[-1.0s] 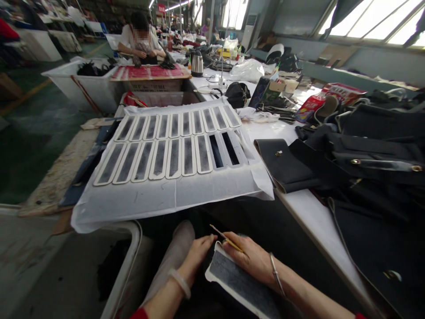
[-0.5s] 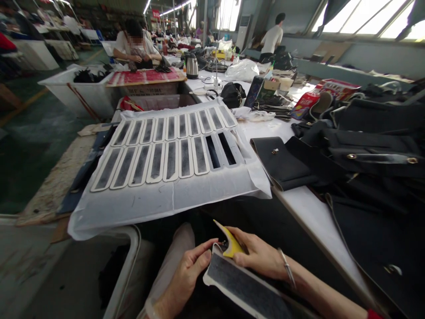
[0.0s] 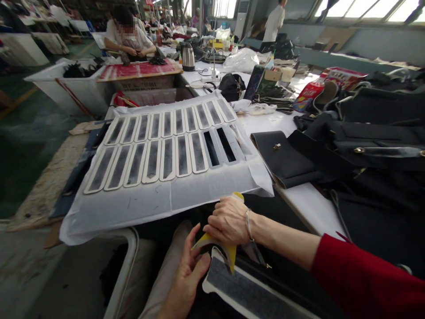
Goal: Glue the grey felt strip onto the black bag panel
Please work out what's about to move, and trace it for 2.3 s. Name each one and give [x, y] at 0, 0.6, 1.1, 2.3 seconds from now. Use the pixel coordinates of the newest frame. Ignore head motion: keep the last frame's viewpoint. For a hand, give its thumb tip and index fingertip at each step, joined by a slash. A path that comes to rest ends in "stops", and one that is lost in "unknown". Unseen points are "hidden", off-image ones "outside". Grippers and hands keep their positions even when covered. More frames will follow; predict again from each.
yellow flat scraper tool: [226, 241] [226, 236] [228, 240] [246, 251]
left hand: [207, 251]/[198, 228] [210, 256]/[209, 237] [210, 258]/[210, 239] [214, 252]/[222, 243]
right hand: [204, 229]/[219, 230] [202, 237]/[216, 233] [202, 238]/[217, 236] [233, 227]/[241, 249]

